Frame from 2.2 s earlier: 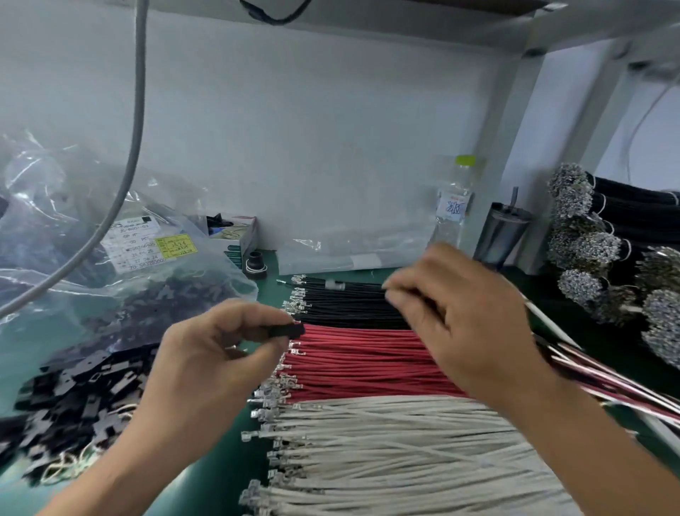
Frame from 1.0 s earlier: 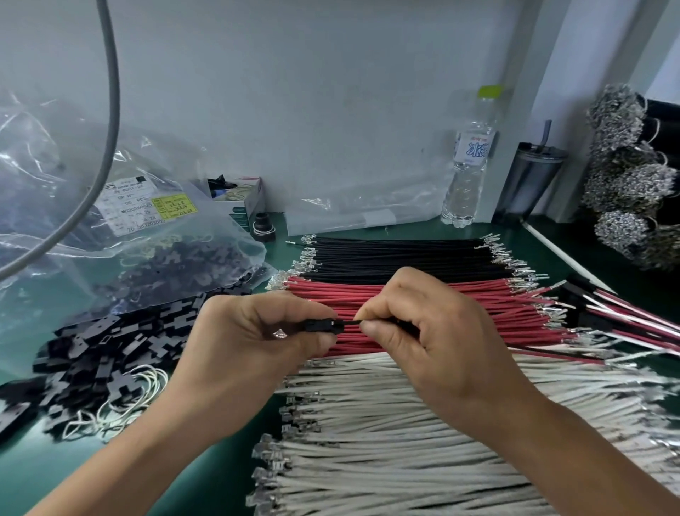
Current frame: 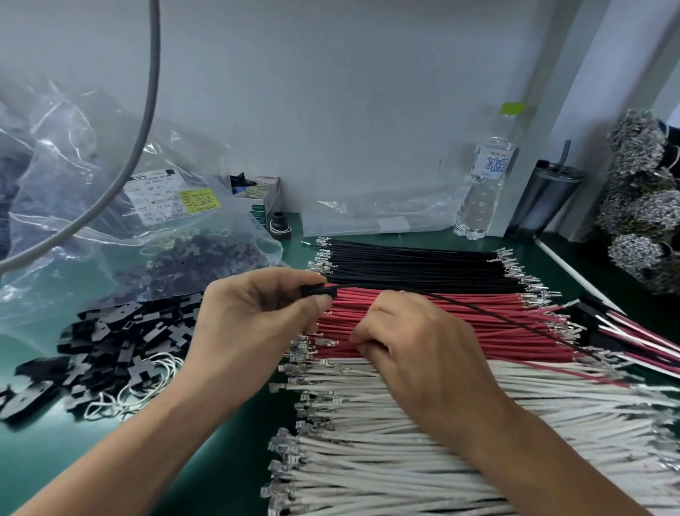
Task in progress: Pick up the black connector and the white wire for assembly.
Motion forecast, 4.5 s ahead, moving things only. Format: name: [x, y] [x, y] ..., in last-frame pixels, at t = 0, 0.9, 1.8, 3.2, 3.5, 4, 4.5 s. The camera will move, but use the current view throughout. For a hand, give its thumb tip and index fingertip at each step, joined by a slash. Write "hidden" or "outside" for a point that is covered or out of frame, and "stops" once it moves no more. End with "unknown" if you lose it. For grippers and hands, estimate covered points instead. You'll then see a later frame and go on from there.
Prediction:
black plastic connector: [318, 290] [329, 285] [342, 309] [339, 308] [326, 307] [331, 304] [333, 302]
black wire with terminal: [462, 304] [528, 331] hidden hidden hidden hidden hidden
red wire with terminal: [342, 344] [382, 299] [378, 311] [374, 312] [451, 326] [562, 347] [572, 351]
white wire with terminal: hidden hidden hidden hidden [358, 371] [437, 332] [376, 312]
left hand: [328, 303]/[326, 279] [320, 288]/[323, 274] [339, 297]/[349, 301] [349, 325]/[351, 305] [340, 317]/[341, 301] [342, 325]/[344, 297] [344, 329]/[347, 295]
right hand: [357, 344]/[353, 345] [401, 300]/[387, 297] [409, 301]/[406, 307] [392, 305]/[400, 310] [359, 360]/[364, 363] [395, 321]/[391, 334] [396, 313]/[389, 316]

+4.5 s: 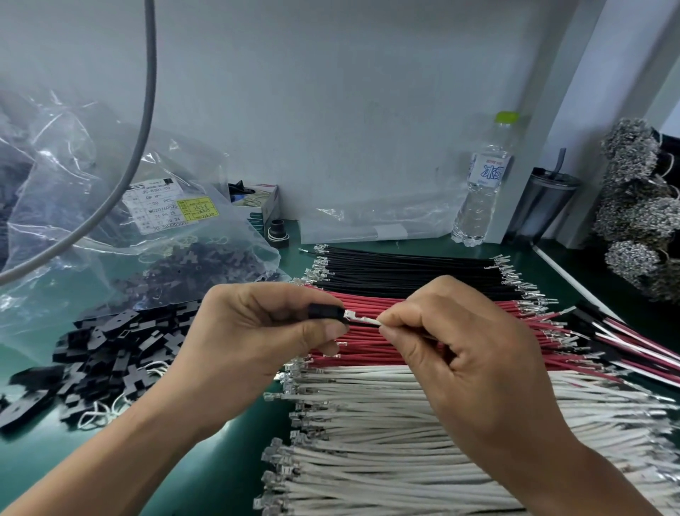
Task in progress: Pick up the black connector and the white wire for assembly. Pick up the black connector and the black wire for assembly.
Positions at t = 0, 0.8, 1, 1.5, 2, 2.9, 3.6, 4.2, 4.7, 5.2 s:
black plastic connector: [326, 312] [338, 331] [335, 336] [295, 282] hidden hidden hidden hidden hidden hidden
red wire with terminal: [563, 362] [554, 379] [558, 370] [365, 296] hidden hidden hidden hidden hidden hidden
white wire with terminal: [370, 321] [365, 335] [358, 340] [387, 296] hidden hidden hidden hidden hidden hidden
black plastic connector: hidden hidden hidden hidden hidden hidden hidden [260, 288] [309, 304] [321, 317]
black wire with terminal: hidden hidden hidden hidden hidden hidden hidden [349, 242] [369, 294] [374, 312]
left hand: [337, 339]/[341, 304] [353, 352]/[356, 324] [350, 357]/[356, 330] [296, 301]/[306, 281] unknown
right hand: [390, 322]/[383, 325] [375, 328]/[384, 340] [364, 334]/[374, 345] [404, 307]/[397, 302] unknown

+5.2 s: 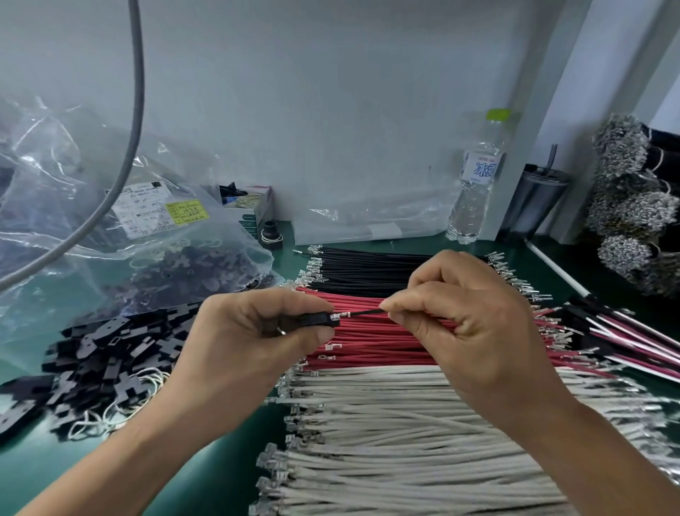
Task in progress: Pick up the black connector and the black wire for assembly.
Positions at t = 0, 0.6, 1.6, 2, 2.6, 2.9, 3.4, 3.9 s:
black plastic connector: [313, 319] [312, 333] [314, 312] [298, 306] [321, 309] [319, 312] [323, 325] [322, 330]
black wire with terminal: [368, 313] [357, 326] [362, 304] [443, 302] [514, 319] [517, 318] hidden hidden
red wire with terminal: hidden hidden hidden [355, 343] [348, 312] [355, 309] [340, 324] [350, 338]
left hand: [328, 341]/[331, 306] [330, 346]/[339, 330] [325, 327]/[325, 291] [313, 315]/[314, 291] [311, 313]/[323, 305] [309, 308]/[326, 307] [324, 315]/[339, 315] [335, 350]/[336, 318]
right hand: [393, 309]/[385, 305] [372, 332]/[366, 325] [386, 295]/[386, 297] [361, 343]/[358, 343] [370, 317]/[355, 304] [371, 314]/[359, 302] [359, 324]/[348, 314] [356, 335]/[362, 341]

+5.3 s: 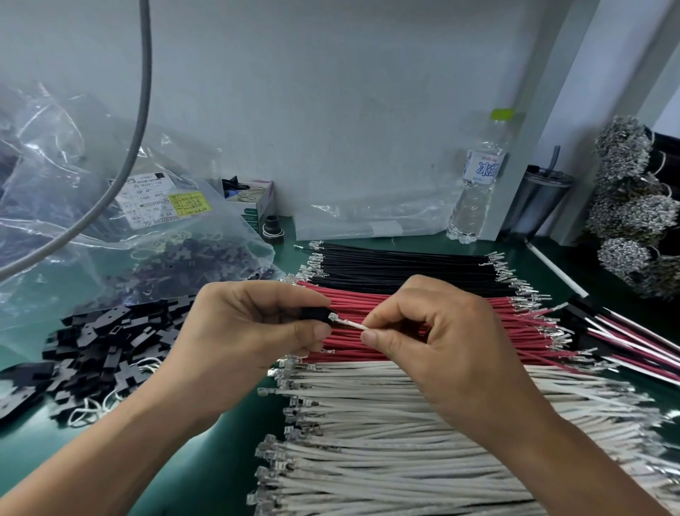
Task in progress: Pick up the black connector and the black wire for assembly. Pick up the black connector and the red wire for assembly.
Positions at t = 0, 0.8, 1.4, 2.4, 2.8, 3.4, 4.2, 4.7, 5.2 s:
black plastic connector: [314, 315] [317, 320] [319, 331] [319, 309] [403, 175] [585, 308] hidden hidden hidden
red wire with terminal: [356, 317] [353, 318] hidden [347, 314] [482, 195] hidden hidden hidden hidden
white wire with terminal: [353, 325] [353, 325] [345, 335] [345, 308] [522, 200] hidden hidden hidden hidden
left hand: [326, 341]/[329, 305] [334, 341]/[336, 306] [337, 347]/[339, 316] [320, 333]/[322, 294] [277, 265]/[274, 244] [245, 300]/[258, 290] [242, 308]/[242, 291] [183, 328]/[201, 327] [224, 340]/[177, 330]
right hand: [361, 336]/[367, 339] [367, 324]/[370, 332] [353, 338]/[357, 346] [359, 301]/[368, 309] [517, 208]/[507, 213] [645, 323]/[627, 309] [375, 269]/[363, 259] [384, 265]/[363, 260] [371, 267]/[365, 268]

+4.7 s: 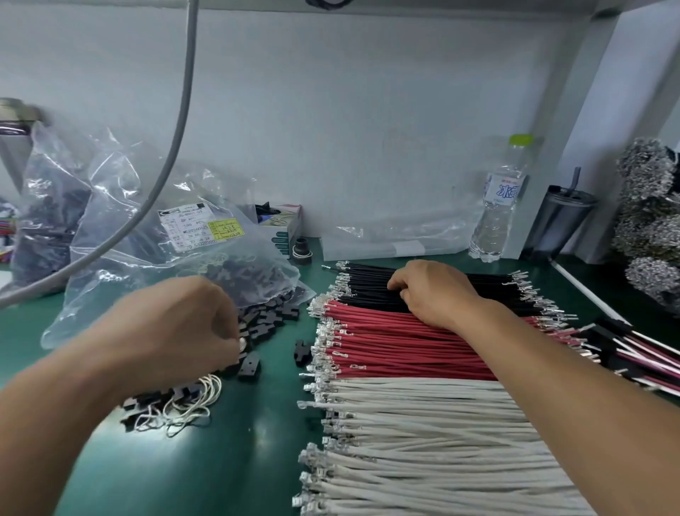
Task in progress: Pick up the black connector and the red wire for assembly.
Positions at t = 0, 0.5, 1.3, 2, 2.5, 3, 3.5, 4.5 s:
black plastic connector: hidden hidden [322, 314] [357, 338] [360, 327] [355, 330] [366, 343] [342, 316]
black wire with terminal: hidden hidden [398, 269] [416, 336] [407, 323] [394, 331] [390, 342] [473, 325]
left hand: [232, 346]/[244, 345] [263, 357]/[223, 348] [333, 322]/[340, 303] [376, 354]/[387, 332] [368, 347]/[378, 318] [371, 354]/[371, 326] [380, 363]/[385, 339] [353, 327]/[351, 300]
right hand: [407, 287]/[387, 282] [395, 289]/[389, 289] [460, 276]/[437, 261] [423, 324]/[428, 322] [426, 319]/[413, 317] [417, 326]/[400, 321] [401, 338]/[388, 337] [375, 361]/[372, 357]

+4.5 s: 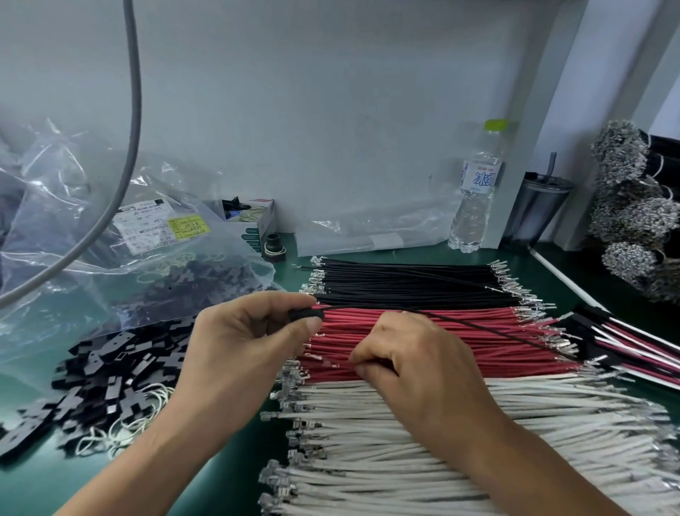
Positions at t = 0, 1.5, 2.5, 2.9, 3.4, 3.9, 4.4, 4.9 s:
black plastic connector: [306, 315] [314, 328] [322, 338] [309, 327] [301, 324] [302, 319] stops
black wire with terminal: [446, 318] [583, 401] [554, 415] [557, 392] [358, 333] [356, 328] hidden hidden
red wire with terminal: [344, 365] [357, 322] [352, 347] [343, 332] [352, 326] [356, 321] [359, 323] [350, 315]
left hand: [318, 326]/[316, 297] [323, 311]/[330, 325] [340, 353]/[342, 336] [325, 340]/[325, 319] [313, 341]/[318, 318] [312, 333]/[315, 314] [308, 333]/[311, 314] [308, 334]/[309, 314]
right hand: [347, 361]/[343, 356] [390, 316]/[376, 302] [362, 345]/[362, 351] [332, 388]/[337, 384] [382, 324]/[361, 322] [394, 323]/[380, 318] stops

